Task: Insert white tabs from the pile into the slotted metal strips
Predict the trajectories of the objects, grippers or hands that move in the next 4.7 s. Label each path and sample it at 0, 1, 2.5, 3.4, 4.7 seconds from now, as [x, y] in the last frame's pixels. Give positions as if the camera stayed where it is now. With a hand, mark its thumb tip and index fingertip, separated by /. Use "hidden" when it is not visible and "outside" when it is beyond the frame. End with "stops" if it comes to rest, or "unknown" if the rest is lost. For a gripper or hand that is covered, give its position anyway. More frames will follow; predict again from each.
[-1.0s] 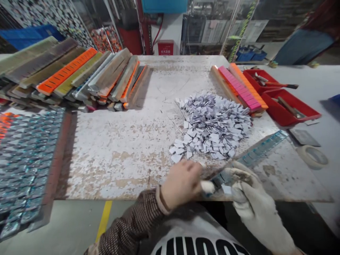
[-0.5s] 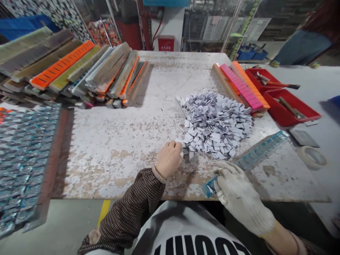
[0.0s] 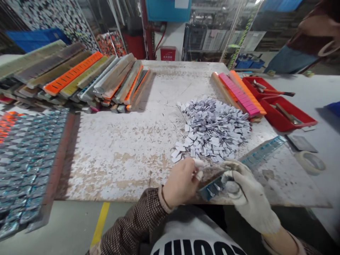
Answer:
blue slotted metal strip: [246, 164] [246, 164] [246, 164] [246, 164] [240, 172]
small white tab: [201, 165] [232, 198] hidden hidden hidden
small white tab: hidden hidden [208, 173] [237, 214] hidden
left hand: [197, 173]/[199, 169] [238, 204]/[214, 209] [211, 176]/[202, 174] [250, 232]/[218, 228] [188, 171]/[193, 170]
right hand: [224, 182]/[222, 181] [238, 210]/[232, 195] [223, 179]/[220, 182] [237, 198]/[230, 197] [223, 181]/[222, 185]

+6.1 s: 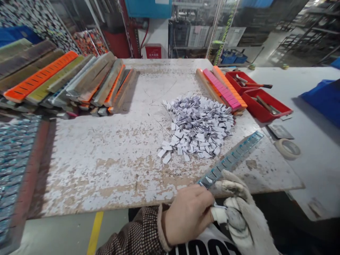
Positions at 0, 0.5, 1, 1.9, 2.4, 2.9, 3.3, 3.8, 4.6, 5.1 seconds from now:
blue slotted metal strip: [227, 163] [223, 166] [223, 163] [210, 178] [205, 181] [203, 183] [206, 181] [199, 185] [199, 185] [196, 188]
small white tab: [222, 208] [218, 173] [210, 179] hidden hidden hidden hidden hidden hidden hidden
small white tab: hidden hidden hidden [190, 158] [208, 182] [202, 181] hidden hidden hidden hidden
small white tab: hidden hidden hidden hidden hidden hidden hidden [171, 154] [174, 149] [201, 181]
left hand: [224, 210]/[208, 217] [205, 206]/[198, 189] [207, 215]/[196, 193] [189, 165]/[189, 159] [193, 188]/[186, 182] [188, 210]/[184, 202] [168, 177]/[167, 175] [169, 154]/[168, 151] [171, 160]/[175, 154] [196, 184]/[187, 190]
right hand: [225, 205]/[220, 189] [219, 173]/[219, 175] [215, 172]/[213, 174] [211, 171]/[212, 170] [214, 183]/[211, 184] [209, 184]/[206, 185] [202, 185]/[201, 188] [209, 180]/[209, 182] [208, 173]/[210, 173] [208, 180]/[203, 180]

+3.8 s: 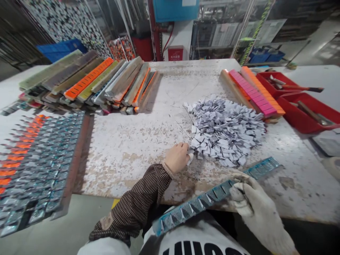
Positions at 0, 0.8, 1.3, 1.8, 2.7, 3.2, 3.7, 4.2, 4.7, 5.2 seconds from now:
blue slotted metal strip: [220, 192] [221, 193] [219, 195] [218, 194] [209, 195] [208, 197] [223, 194] [223, 194] [223, 194] [212, 194]
small white tab: [190, 155] [195, 151] [225, 189] [231, 196] [216, 192] hidden hidden hidden hidden hidden
small white tab: hidden hidden hidden hidden hidden hidden hidden [202, 146] [220, 169] [227, 190]
left hand: [188, 155]/[187, 152] [191, 162]/[196, 157] [219, 190]/[209, 194] [214, 215]/[203, 210] [201, 219]/[201, 207] [202, 177]/[196, 170] [195, 157]/[197, 154] [200, 149]/[202, 147] [219, 169]/[219, 170] [213, 219]/[211, 199]
right hand: [233, 189]/[233, 191] [233, 181]/[234, 181] [235, 189]/[228, 188] [240, 199]/[238, 201] [219, 192]/[218, 195] [231, 188]/[228, 191] [245, 191]/[243, 194] [242, 188]/[240, 191] [227, 170]/[224, 166] [230, 192]/[231, 193]

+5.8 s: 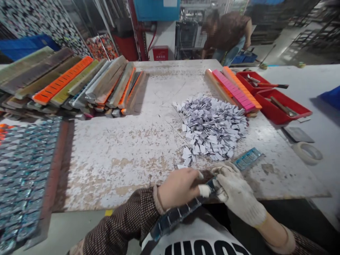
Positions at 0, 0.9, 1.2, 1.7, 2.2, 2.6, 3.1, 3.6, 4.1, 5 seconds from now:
blue slotted metal strip: [205, 193] [208, 192] [208, 192] [206, 190] [204, 191] [200, 194] [200, 194] [199, 196] [197, 194] [193, 199]
small white tab: hidden [194, 149] [212, 161] [231, 181] [222, 179] hidden hidden hidden hidden hidden
small white tab: hidden hidden hidden hidden hidden hidden [195, 153] [226, 174] [219, 178] hidden
left hand: [201, 186]/[198, 183] [193, 152]/[197, 145] [211, 166]/[206, 158] [213, 197]/[206, 193] [214, 210]/[204, 192] [193, 165]/[190, 160] [191, 159]/[195, 157] [213, 190]/[208, 179] [208, 208]/[204, 195] [215, 169]/[208, 167]
right hand: [217, 180]/[213, 178] [213, 158]/[214, 152] [217, 160]/[212, 161] [242, 182]/[233, 182] [225, 176]/[224, 179] [216, 181]/[217, 183] [226, 171]/[227, 168] [232, 174]/[231, 176] [222, 175]/[220, 177] [219, 169]/[216, 164]

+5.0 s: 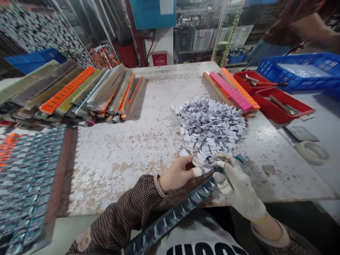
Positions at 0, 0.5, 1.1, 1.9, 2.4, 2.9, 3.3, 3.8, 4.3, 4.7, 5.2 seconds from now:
small white tab: [206, 168] [221, 180] [219, 179] [220, 178] hidden hidden hidden hidden hidden hidden hidden
small white tab: hidden hidden hidden hidden [195, 152] [219, 170] [226, 185] [227, 172] [224, 173] hidden hidden
left hand: [210, 172]/[205, 171] [208, 201]/[205, 189] [206, 205]/[204, 191] [209, 192]/[202, 183] [190, 157]/[193, 156] [215, 181]/[219, 175] [220, 189]/[210, 196] [208, 206]/[206, 194] [209, 201]/[205, 188] [206, 160]/[204, 151] [194, 157]/[201, 150]
right hand: [216, 172]/[213, 167] [228, 180]/[229, 182] [227, 176]/[226, 177] [224, 176]/[225, 178] [237, 176]/[236, 179] [224, 167]/[219, 165] [237, 186]/[230, 181] [233, 173]/[231, 172] [225, 171]/[224, 173] [230, 173]/[230, 173] [228, 167]/[227, 168]

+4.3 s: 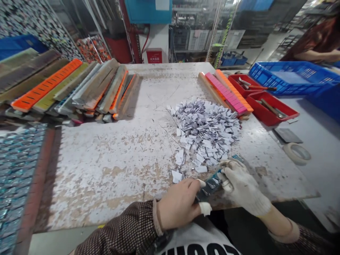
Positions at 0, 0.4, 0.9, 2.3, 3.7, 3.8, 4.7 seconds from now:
blue slotted metal strip: [187, 205] [185, 208] [183, 210] [181, 210] [185, 205] [184, 206] [190, 202]
left hand: [207, 207]/[203, 192] [203, 162]/[200, 154] [191, 160]/[198, 153] [189, 169]/[193, 166] [194, 174]/[200, 172] [195, 173]/[200, 173] [218, 162]/[217, 162]
right hand: [221, 174]/[221, 175] [227, 176]/[227, 176] [226, 170]/[224, 172] [227, 173]/[226, 173] [233, 168]/[230, 163] [232, 166]/[230, 165] [247, 174]/[245, 172]

